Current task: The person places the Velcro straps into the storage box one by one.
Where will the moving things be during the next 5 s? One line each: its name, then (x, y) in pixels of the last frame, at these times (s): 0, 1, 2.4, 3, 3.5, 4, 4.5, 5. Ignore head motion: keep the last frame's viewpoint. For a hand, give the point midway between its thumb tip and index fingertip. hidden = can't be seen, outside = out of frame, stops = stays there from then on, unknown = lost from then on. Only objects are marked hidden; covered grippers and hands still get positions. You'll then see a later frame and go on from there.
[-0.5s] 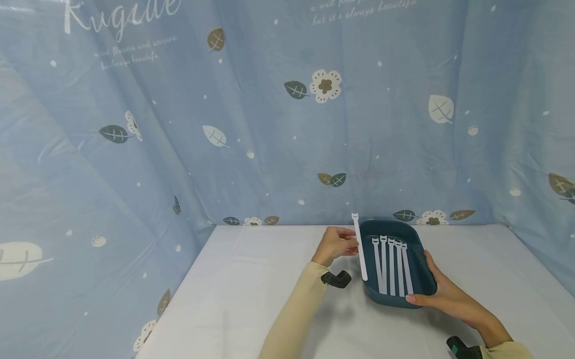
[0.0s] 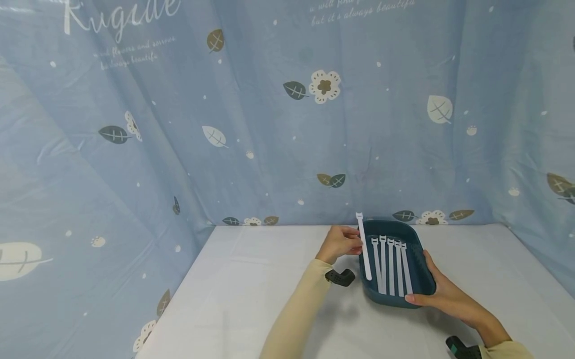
white Velcro strap: (364, 246) (372, 250) (373, 253) (373, 254) (374, 254) (373, 263) stops
left hand: (362, 241) (370, 245) stops

